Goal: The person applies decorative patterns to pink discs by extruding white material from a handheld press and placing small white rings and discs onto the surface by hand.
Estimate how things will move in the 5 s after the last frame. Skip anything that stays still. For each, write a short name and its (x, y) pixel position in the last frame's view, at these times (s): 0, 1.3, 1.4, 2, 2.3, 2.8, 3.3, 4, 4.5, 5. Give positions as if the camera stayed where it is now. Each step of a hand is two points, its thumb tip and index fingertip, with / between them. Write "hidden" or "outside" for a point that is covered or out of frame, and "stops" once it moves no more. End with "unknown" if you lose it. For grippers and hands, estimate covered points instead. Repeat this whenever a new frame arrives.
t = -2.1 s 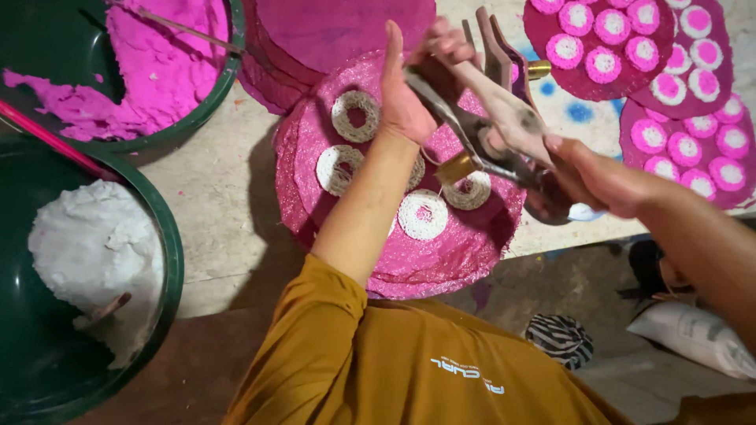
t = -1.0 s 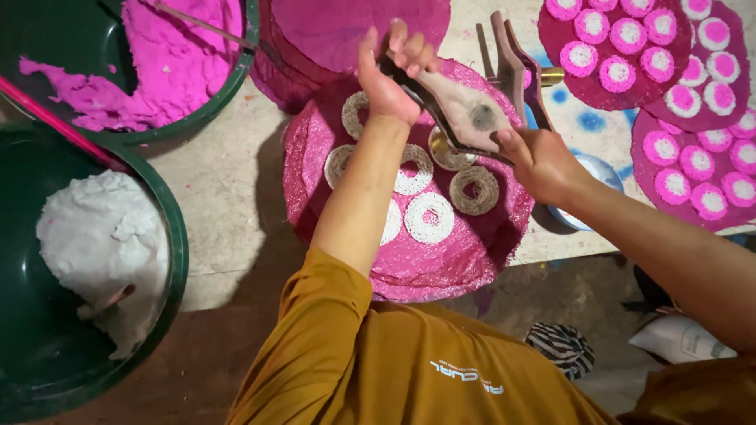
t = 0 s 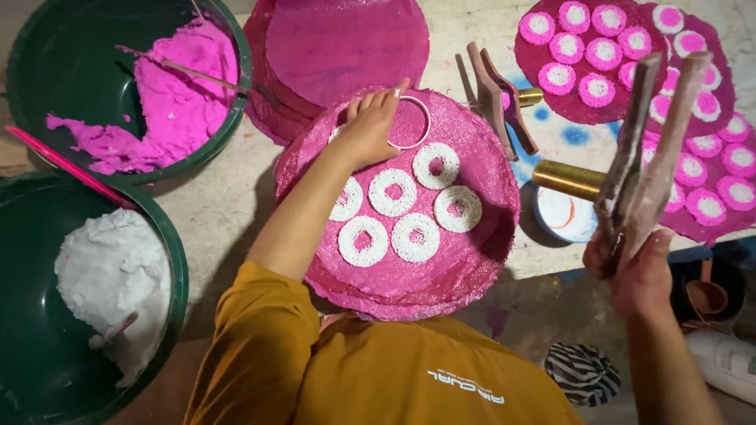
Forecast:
wooden dough press with brass nozzle and white plunger: (626, 189) outside outside outside outside outside (22, 335) outside outside (7, 343)
flat wooden dough spatula: (116, 329) hidden hidden (40, 356) (99, 340) (140, 365) (30, 320) outside (11, 315) outside
left hand: (400, 156)/(403, 74) outside outside outside outside outside (52, 351)/outside outside outside (34, 364)/(4, 317)
right hand: (677, 235)/(600, 227) (99, 293)/(109, 273) outside (90, 317)/(86, 314) (130, 323)/(130, 319) (190, 332)/(157, 334) (108, 284)/(91, 281) (72, 347)/(54, 324) (82, 314)/(78, 289) (30, 366)/(10, 351)

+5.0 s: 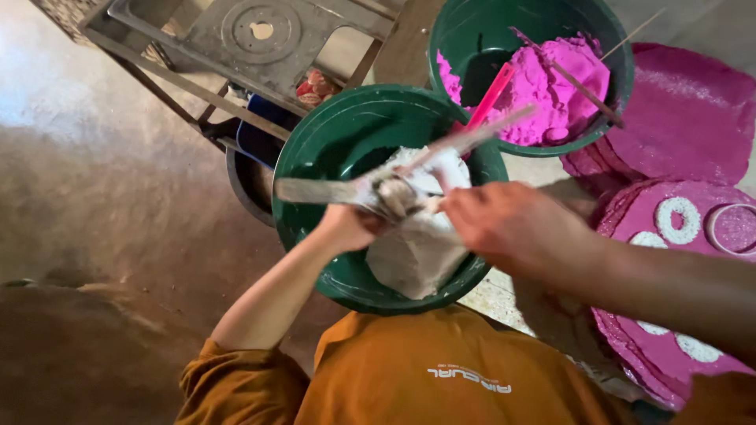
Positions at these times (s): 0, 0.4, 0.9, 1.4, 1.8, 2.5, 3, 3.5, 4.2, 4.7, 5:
wooden dough press with brass nozzle and white plunger: (393, 189) (408, 182) (363, 141) (345, 121) (495, 188) (730, 386) outside outside outside outside (731, 322)
thin pale pink ring mold: (734, 229) (734, 229) (734, 229) (734, 229) (734, 229) (734, 229) (734, 229) (630, 190) (628, 260) (640, 263) (652, 261)
flat wooden dough spatula: (432, 204) (426, 192) (416, 177) (411, 186) (425, 276) stops
stack of round pink mats with white dough rings: (685, 289) (685, 289) (685, 289) (685, 289) (685, 289) (685, 289) (685, 289) (622, 271) (711, 279) stops
left hand: (399, 215)/(401, 171) (420, 200)/(421, 151) (372, 150)/(348, 100) (351, 139)/(320, 88) (461, 238)/(476, 221) (678, 403)/(710, 381) (749, 230)/(747, 201) (587, 179)/(570, 179) (607, 287)/(634, 227) (622, 284)/(640, 219) (701, 199)/outside
right hand: (480, 223)/(468, 204) (459, 213)/(452, 200) (441, 204)/(435, 182) (439, 217)/(436, 202) (588, 212)/(568, 141) outside outside outside outside outside/(745, 358) outside/(676, 367)

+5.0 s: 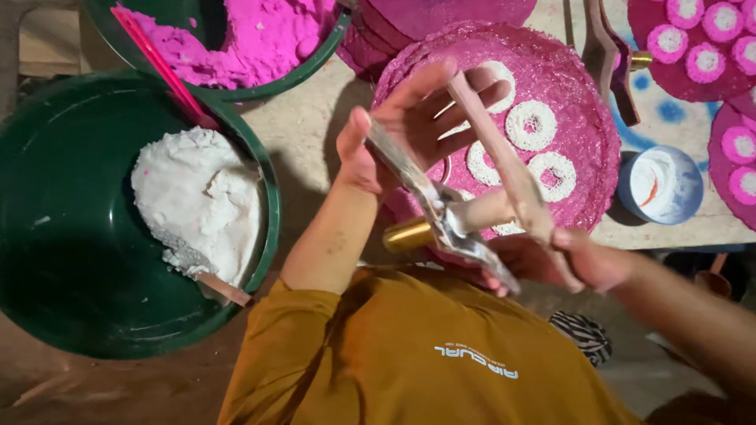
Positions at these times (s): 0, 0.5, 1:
wooden dough press with brass nozzle and white plunger: (472, 213) (477, 139) (473, 134)
left hand: (357, 111)/(450, 61) (342, 61)/(378, 46) (351, 61)/(378, 63)
right hand: (555, 227)/(481, 254) (553, 149)/(521, 162) (521, 148)/(523, 191)

